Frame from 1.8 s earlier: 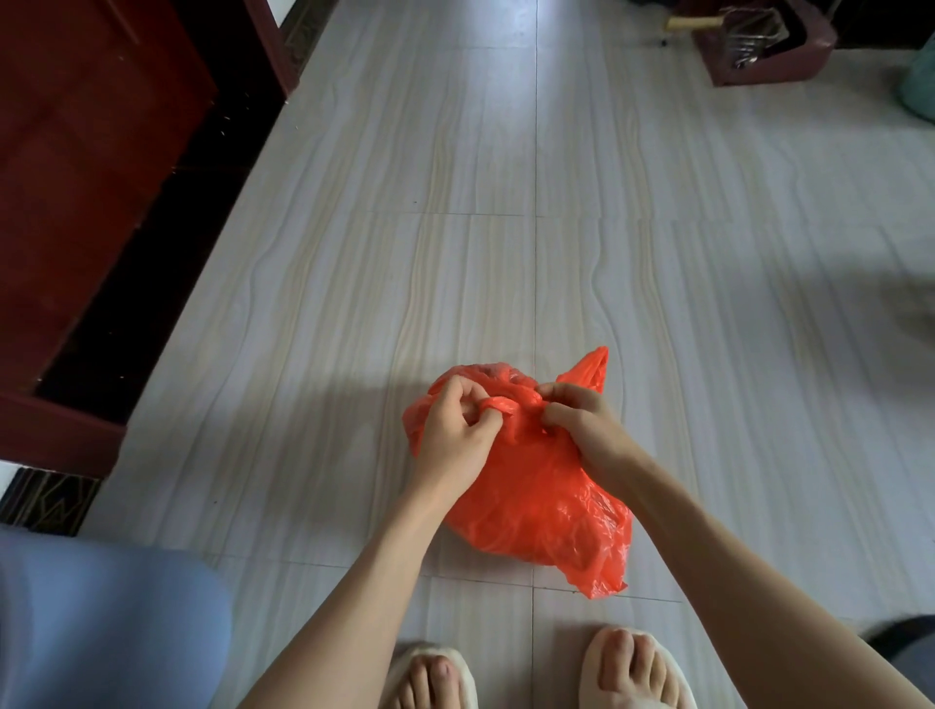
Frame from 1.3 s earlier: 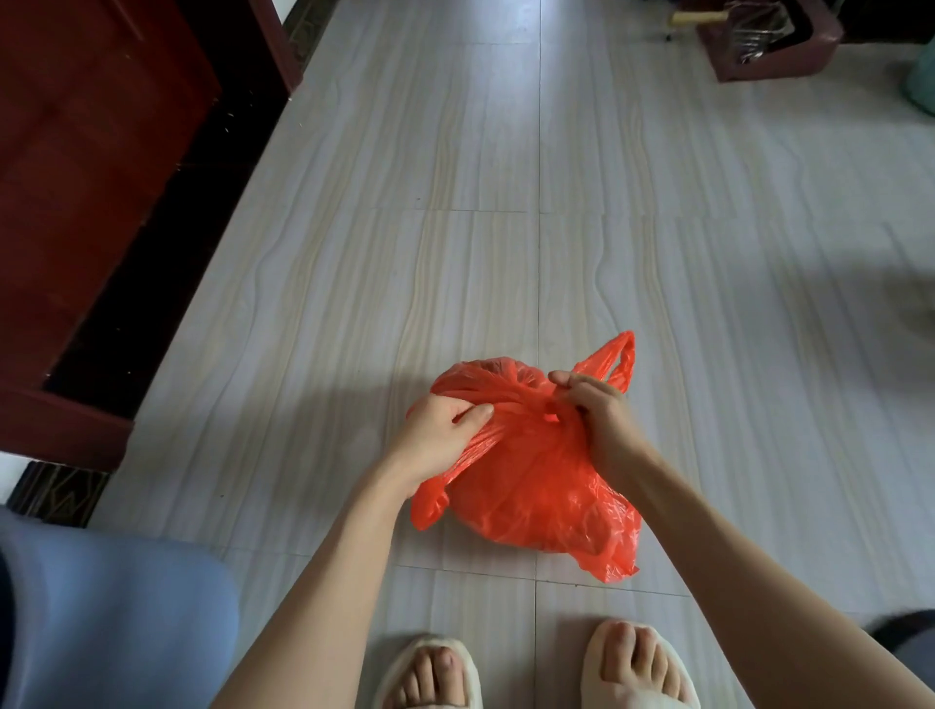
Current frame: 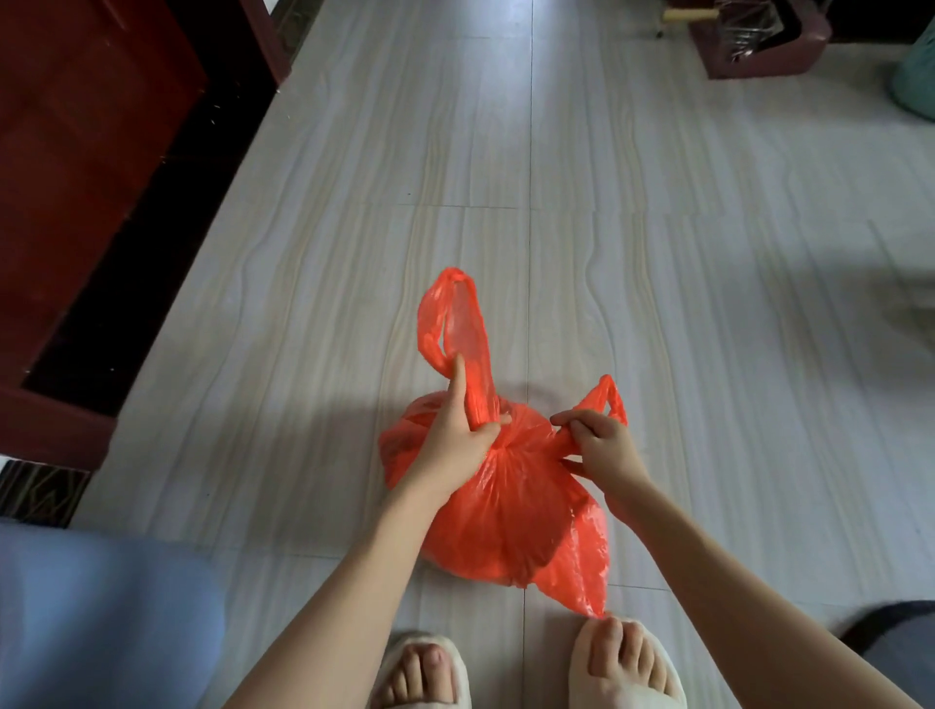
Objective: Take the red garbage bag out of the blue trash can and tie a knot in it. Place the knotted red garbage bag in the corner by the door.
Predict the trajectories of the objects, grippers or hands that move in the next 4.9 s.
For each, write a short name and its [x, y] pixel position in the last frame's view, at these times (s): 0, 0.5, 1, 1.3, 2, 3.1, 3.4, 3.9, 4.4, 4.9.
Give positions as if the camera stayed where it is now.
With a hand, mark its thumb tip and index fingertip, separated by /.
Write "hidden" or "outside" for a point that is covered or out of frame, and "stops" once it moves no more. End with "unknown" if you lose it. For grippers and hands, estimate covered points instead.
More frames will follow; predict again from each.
red plastic garbage bag: [501, 493] [499, 499] [502, 506] [501, 513] [498, 412] [472, 446] [475, 453] [488, 479] [491, 494] [494, 430]
left hand: [495, 424]/[462, 352] [488, 399]/[491, 392] [523, 412]/[527, 445] [511, 444]/[523, 462] [437, 379]/[465, 363] [468, 424]/[480, 374] [485, 419]/[482, 378] [502, 446]/[482, 409] [476, 458]/[466, 440] [465, 410]/[453, 421]
right hand: [578, 426]/[548, 423] [587, 420]/[571, 417] [588, 386]/[593, 358] [572, 357]/[561, 356] [595, 434]/[591, 433] [514, 395]/[515, 375] [536, 378]/[538, 405] [578, 366]/[589, 363] [651, 410]/[672, 414] [641, 385]/[626, 380]

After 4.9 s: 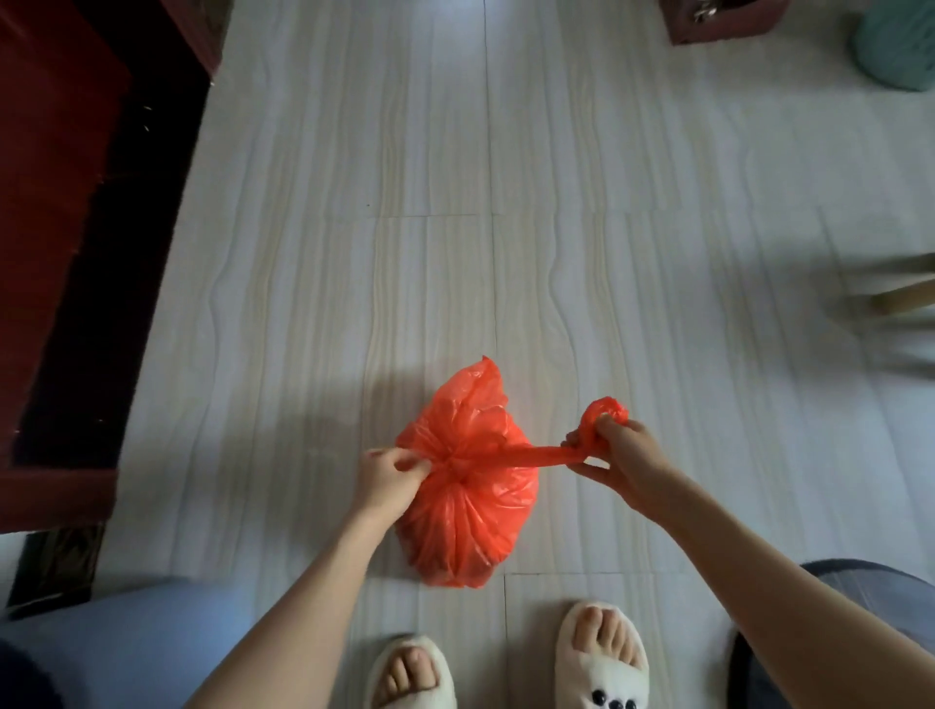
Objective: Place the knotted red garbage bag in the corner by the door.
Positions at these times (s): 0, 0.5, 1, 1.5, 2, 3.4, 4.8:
red plastic garbage bag: [466, 478] outside hidden hidden hidden hidden hidden
left hand: [439, 459]/[430, 464] [934, 75]/[720, 2] unknown
right hand: [593, 429]/[579, 430] outside unknown

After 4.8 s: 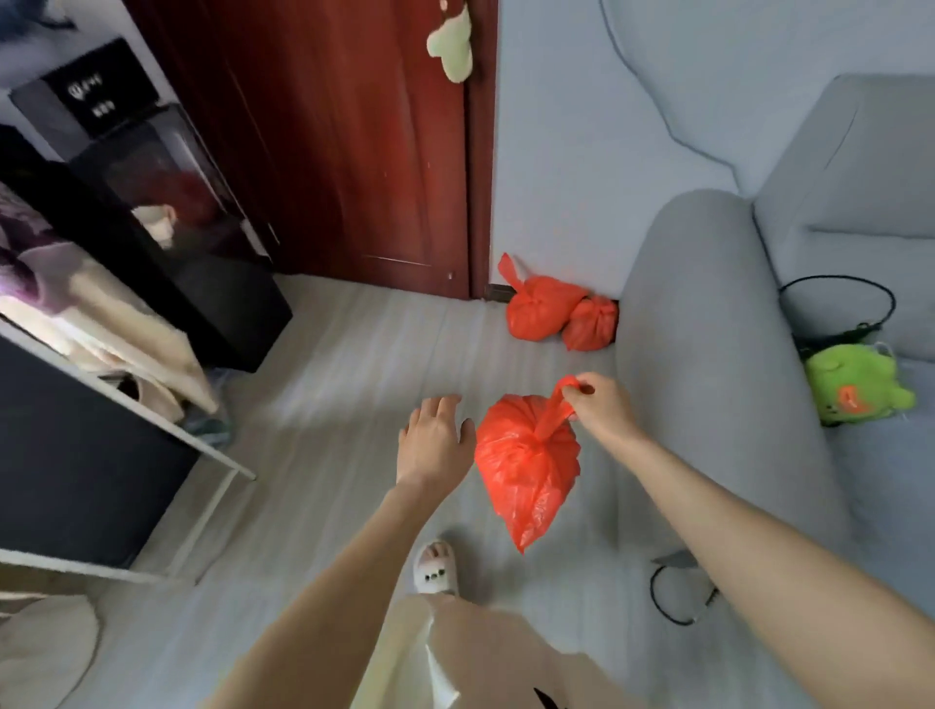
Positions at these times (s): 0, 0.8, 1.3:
red plastic garbage bag: [526, 462] [594, 213] [598, 254]
left hand: [464, 419]/[454, 393] [569, 146]/[578, 115] [564, 185]/[587, 161]
right hand: [560, 387]/[559, 399] [618, 180]/[613, 185] [618, 239]/[615, 245]

